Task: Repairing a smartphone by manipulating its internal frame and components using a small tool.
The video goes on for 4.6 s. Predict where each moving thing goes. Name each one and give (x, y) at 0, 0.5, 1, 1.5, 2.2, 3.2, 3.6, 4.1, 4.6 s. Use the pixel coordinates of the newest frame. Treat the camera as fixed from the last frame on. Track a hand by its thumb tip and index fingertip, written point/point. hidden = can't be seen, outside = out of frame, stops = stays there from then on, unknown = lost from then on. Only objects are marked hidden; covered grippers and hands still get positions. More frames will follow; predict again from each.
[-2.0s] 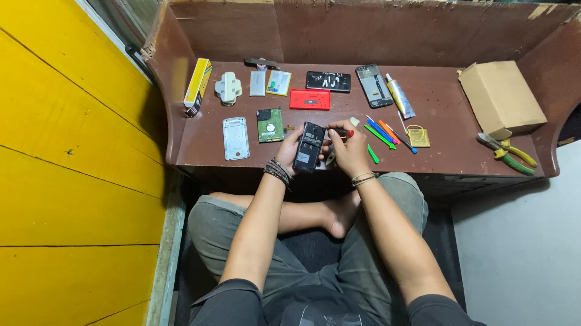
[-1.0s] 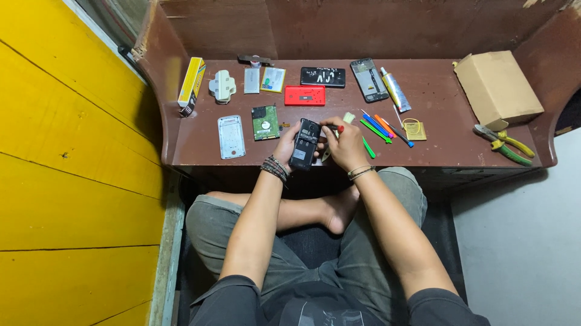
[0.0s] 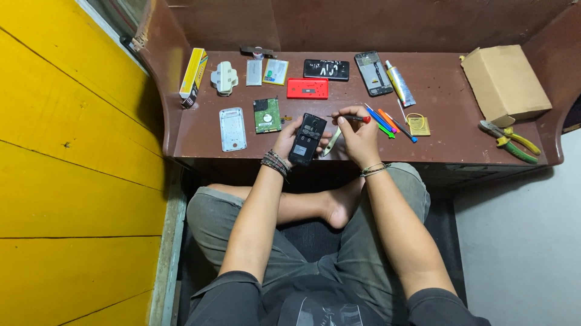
small red-capped screwdriver: (352, 118) (347, 120) (347, 120) (339, 123) (330, 133) (345, 123) (335, 130) (346, 116) (347, 120)
right hand: (340, 117)/(340, 112) (336, 120)/(335, 115) (336, 120)/(335, 115) (329, 124)/(327, 121) (321, 127)/(322, 123) (330, 122)/(330, 118) (324, 126)/(322, 124) (333, 120)/(331, 117) (334, 120)/(333, 116)

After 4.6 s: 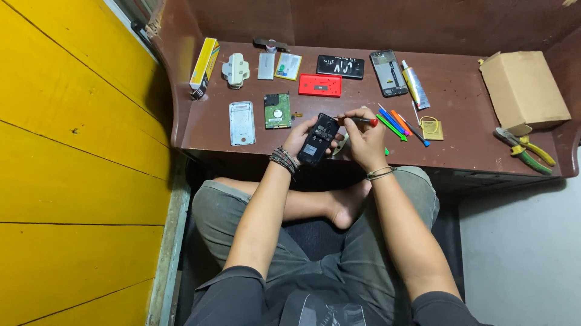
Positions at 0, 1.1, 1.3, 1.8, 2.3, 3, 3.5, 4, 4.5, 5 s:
small red-capped screwdriver: (360, 120) (342, 127) (358, 119) (347, 119) (347, 119) (349, 108) (351, 114) (342, 115) (354, 102) (356, 102)
left hand: (316, 114)/(336, 124) (316, 115)/(331, 121) (318, 116)/(334, 124) (317, 115)/(330, 121) (316, 115)/(329, 121) (320, 115)/(333, 124) (318, 115)/(333, 123) (317, 115)/(330, 121) (323, 121)/(337, 137) (320, 118)/(337, 132)
right hand: (346, 118)/(346, 114) (335, 123)/(332, 121) (346, 120)/(344, 117) (335, 118)/(334, 114) (336, 118)/(333, 115) (337, 113)/(335, 111) (338, 118)/(336, 113) (334, 118)/(331, 114) (342, 107)/(339, 108) (347, 106)/(343, 105)

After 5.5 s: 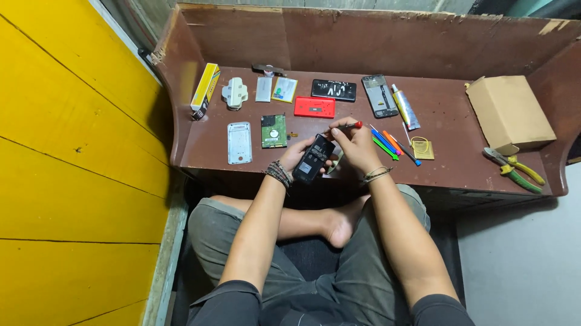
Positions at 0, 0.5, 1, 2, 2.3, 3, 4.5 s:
right hand: (332, 130)/(329, 124) (327, 135)/(324, 132) (332, 132)/(327, 130) (330, 136)/(327, 132) (328, 136)/(326, 133) (327, 137)/(324, 134) (327, 134)/(328, 131)

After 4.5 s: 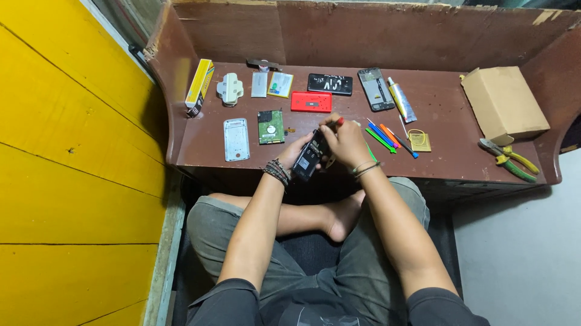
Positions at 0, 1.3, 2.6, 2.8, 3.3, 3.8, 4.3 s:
small red-capped screwdriver: (332, 125) (335, 114) (333, 123) (341, 122) (320, 138) (342, 121) (347, 122)
right hand: (323, 130)/(324, 127) (325, 123)/(323, 125) (323, 129)/(324, 126) (331, 125)/(327, 124) (317, 136)/(317, 133) (334, 124)/(330, 126) (336, 122)/(333, 121)

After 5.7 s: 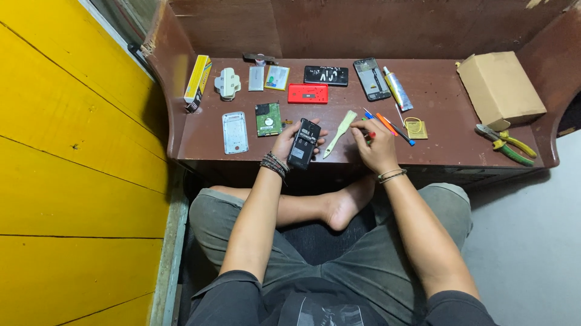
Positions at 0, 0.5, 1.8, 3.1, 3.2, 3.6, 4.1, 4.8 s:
black smartphone with exposed back: (303, 144) (301, 143) (305, 134) (303, 107) (304, 107) (304, 118) (310, 116) (312, 110)
small red-capped screwdriver: (365, 132) (401, 146) (381, 142) (339, 101) (338, 99) (337, 99) (352, 88) (348, 86)
left hand: (298, 120)/(317, 118) (290, 123)/(307, 117) (293, 118)/(310, 116) (295, 87)/(311, 79) (297, 90)/(311, 82) (299, 102)/(310, 93) (301, 98)/(313, 91) (301, 88)/(313, 81)
right hand: (354, 128)/(351, 127) (393, 144)/(388, 135) (372, 135)/(368, 129) (322, 93)/(316, 89) (323, 94)/(315, 89) (322, 99)/(314, 97) (337, 88)/(341, 84) (330, 81)/(329, 77)

